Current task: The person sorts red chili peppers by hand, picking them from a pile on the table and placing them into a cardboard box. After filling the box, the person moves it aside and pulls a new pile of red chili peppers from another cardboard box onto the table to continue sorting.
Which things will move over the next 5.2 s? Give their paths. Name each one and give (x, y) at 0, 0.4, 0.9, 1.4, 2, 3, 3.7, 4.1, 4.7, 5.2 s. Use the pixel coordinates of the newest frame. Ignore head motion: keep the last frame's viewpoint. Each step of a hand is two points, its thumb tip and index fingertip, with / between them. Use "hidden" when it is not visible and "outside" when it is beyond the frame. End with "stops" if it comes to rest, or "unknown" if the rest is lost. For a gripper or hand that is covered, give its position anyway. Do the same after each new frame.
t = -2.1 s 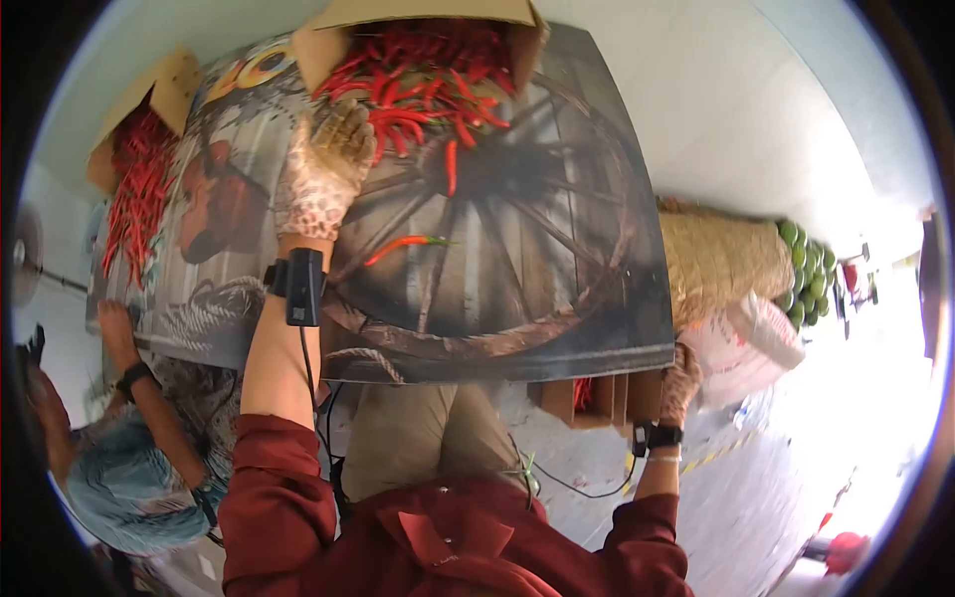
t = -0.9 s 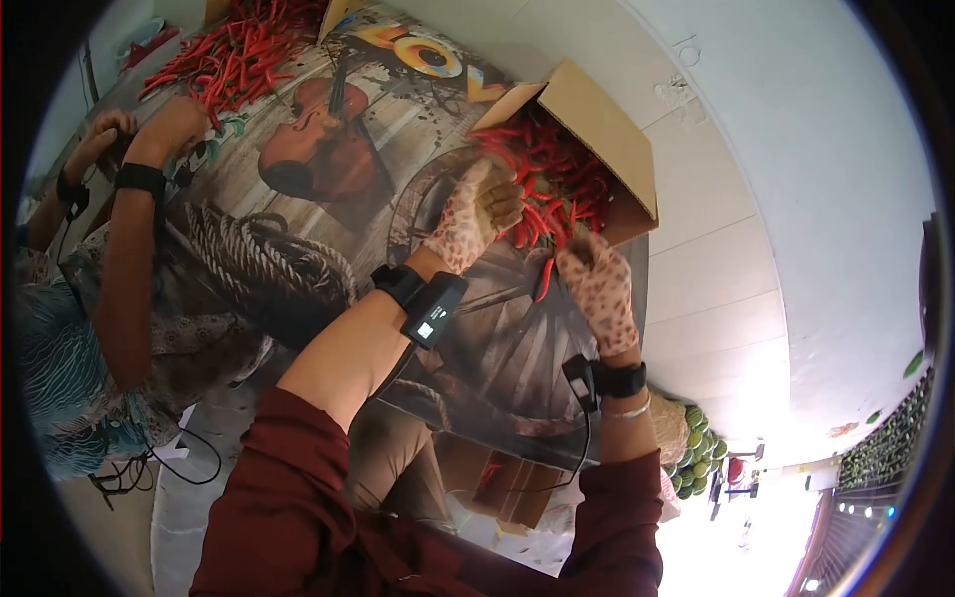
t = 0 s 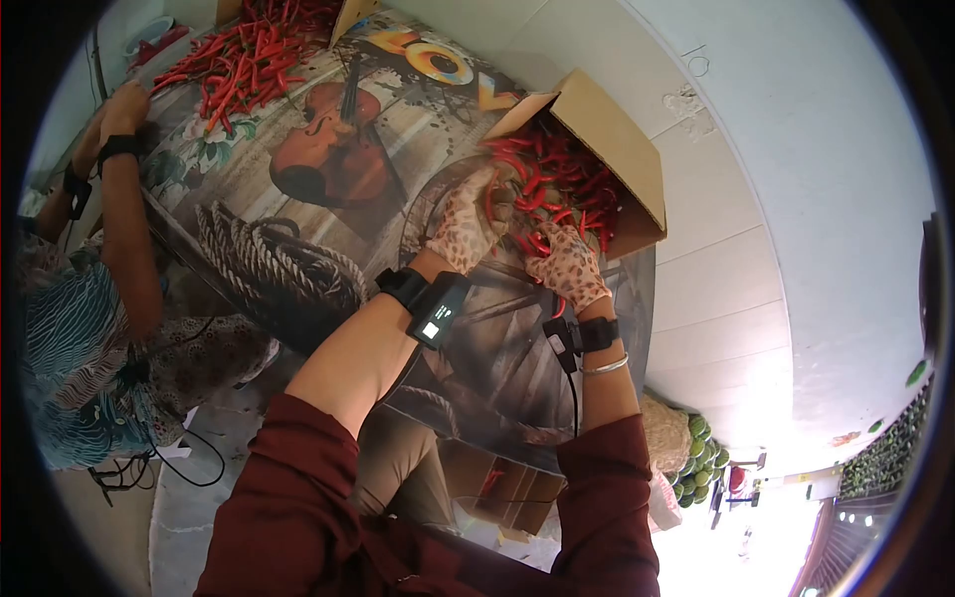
long red chili: (560, 304) (560, 304) (560, 304) (560, 304) (560, 304) (568, 284) hidden hidden hidden hidden
large handful of red chilies: (491, 200) (499, 212) (503, 215) (520, 216) (507, 224) (505, 222) (512, 226) (514, 226) (514, 233) (523, 221)
left hand: (488, 169)/(505, 175) (502, 178)/(519, 182) (507, 181)/(524, 188) (515, 184)/(537, 189) (519, 194)/(528, 194) (506, 172)/(529, 185) (509, 190)/(528, 188) (516, 188)/(529, 189) (527, 226)/(529, 192) (520, 241)/(520, 180)
right hand: (532, 261)/(545, 224) (538, 267)/(548, 238) (543, 263)/(563, 233) (540, 219)/(544, 203) (594, 262)/(598, 259) (560, 257)/(565, 256) (572, 257)/(604, 238) (569, 255)/(581, 246) (545, 225)/(550, 211) (503, 233)/(529, 203)

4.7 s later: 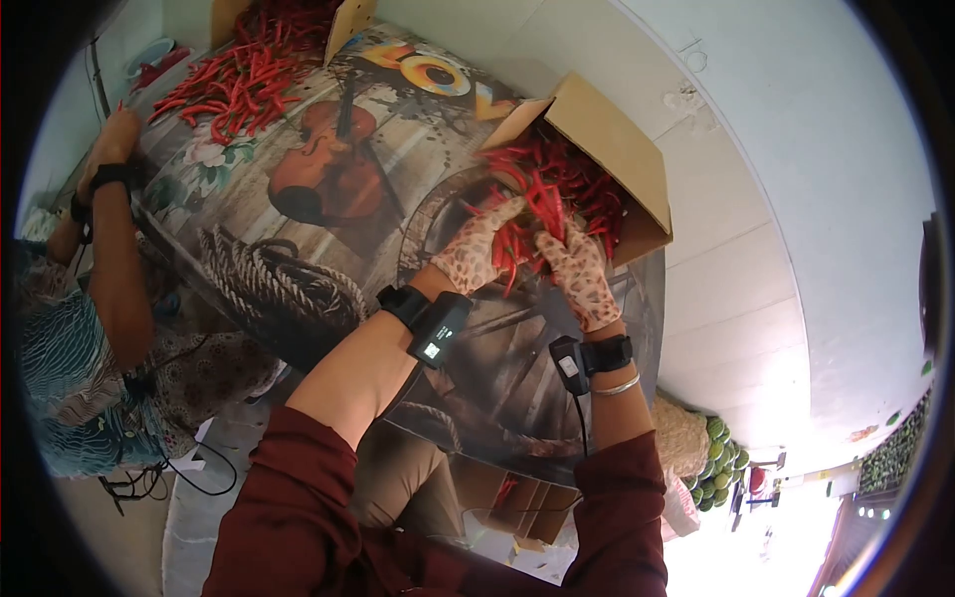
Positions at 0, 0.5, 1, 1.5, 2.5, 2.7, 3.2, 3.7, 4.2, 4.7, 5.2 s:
large handful of red chilies: (512, 245) (522, 232) (553, 245) (623, 328) (554, 496) (527, 499) hidden hidden hidden hidden hidden
pile of red chilies: (573, 176) (573, 176) (573, 176) (573, 176) (573, 176) (573, 176) (573, 176) (573, 176) (552, 177) (544, 196) (558, 215)
left hand: (524, 238)/(526, 202) (519, 252)/(517, 190) (521, 189)/(555, 207) (511, 183)/(539, 205) (514, 193)/(534, 206) (511, 194)/(530, 204) (489, 183)/(508, 192) (485, 184)/(507, 191) stops
right hand: (543, 235)/(548, 220) (501, 245)/(527, 213) (535, 246)/(537, 233) (619, 326)/(613, 318) (547, 496)/(556, 492) (545, 488)/(549, 486) (604, 493)/(600, 491) (654, 396)/(647, 384) (528, 187)/(540, 157) (508, 160)/(528, 141) (526, 235)/(537, 202)

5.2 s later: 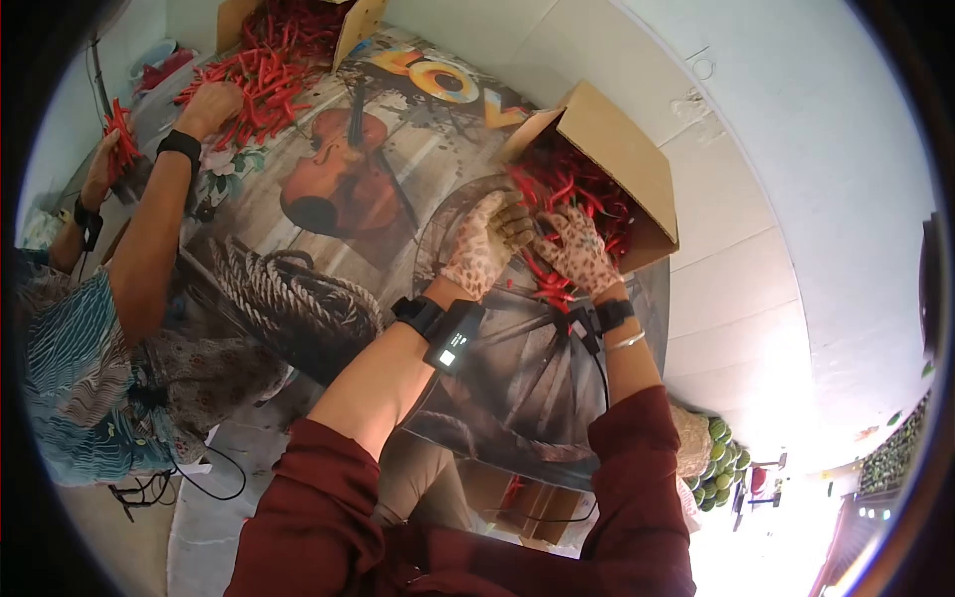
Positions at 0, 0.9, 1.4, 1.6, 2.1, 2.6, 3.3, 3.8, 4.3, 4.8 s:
pile of red chilies: (567, 224) (565, 254) (556, 275) (560, 278) (560, 270) stops
handful of curved red chilies: hidden hidden hidden hidden hidden (587, 373) (607, 364) (578, 373) (580, 345) (581, 346)
right hand: (537, 244)/(548, 212) (578, 215)/(603, 198) (563, 255)/(572, 225) (593, 266)/(599, 239) (576, 371)/(578, 347) (589, 387)/(598, 367) (604, 373)/(607, 359) (582, 380)/(586, 358) (574, 355)/(577, 327) (572, 361)/(574, 339)

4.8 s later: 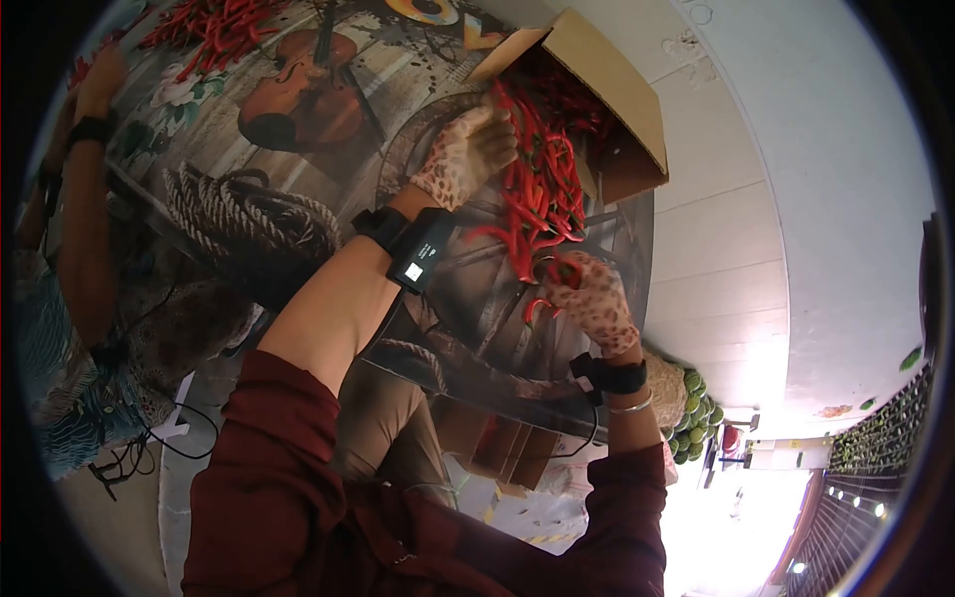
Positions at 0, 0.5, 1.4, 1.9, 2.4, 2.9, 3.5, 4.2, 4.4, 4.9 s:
handful of curved red chilies: (563, 273) (546, 313) (602, 290) (533, 279) (579, 269) (564, 315) (594, 340) (575, 369) (574, 370) (621, 376)
right hand: (553, 289)/(555, 265) (553, 314)/(557, 292) (586, 299)/(589, 294) (546, 300)/(552, 273) (570, 289)/(578, 264) (569, 328)/(570, 303) (590, 352)/(596, 337) (581, 391)/(578, 353) (579, 390)/(578, 352) (606, 387)/(612, 371)

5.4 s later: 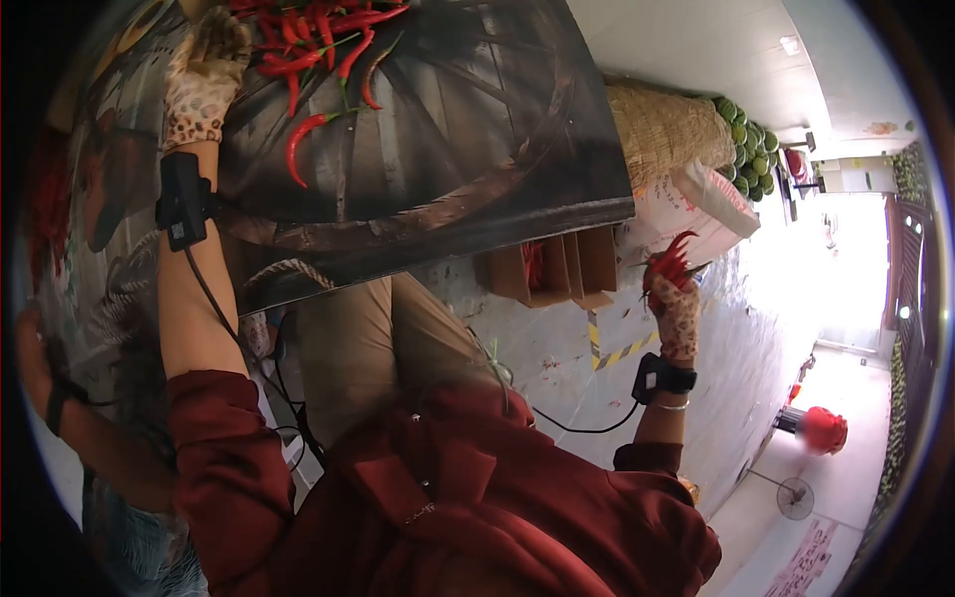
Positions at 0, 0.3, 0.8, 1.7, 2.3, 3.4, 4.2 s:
handful of curved red chilies: (670, 264) (595, 252) hidden hidden hidden hidden hidden
handful of red and greenish chilies: hidden hidden hidden hidden hidden (388, 68) (308, 130)
left hand: (189, 39)/(209, 17) (184, 43)/(207, 18) (187, 40)/(203, 23) (181, 37)/(202, 19) (193, 29)/(216, 14) (384, 79)/(385, 57) (306, 143)/(305, 120)
right hand: (656, 274)/(654, 261) (583, 262)/(588, 258) (585, 255)/(588, 249) (335, 22)/(356, 44) outside outside outside

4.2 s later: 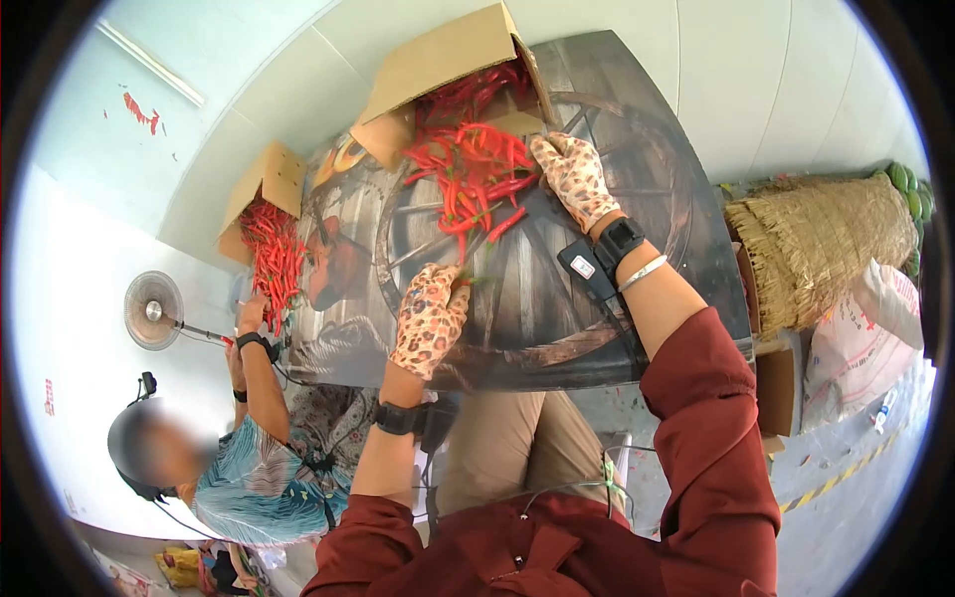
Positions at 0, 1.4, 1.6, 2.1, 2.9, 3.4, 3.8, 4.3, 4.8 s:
handful of red and greenish chilies: (463, 279) (455, 233) (425, 231) (393, 239) (403, 239) (455, 243) (464, 252) (433, 245) (419, 173)
left hand: (461, 288)/(461, 272) (458, 246)/(453, 227) (427, 247)/(423, 232) (406, 239)/(405, 230) (410, 234)/(395, 225) (443, 251)/(467, 200) (449, 265)/(459, 225) (432, 253)/(424, 225) (419, 181)/(420, 143)

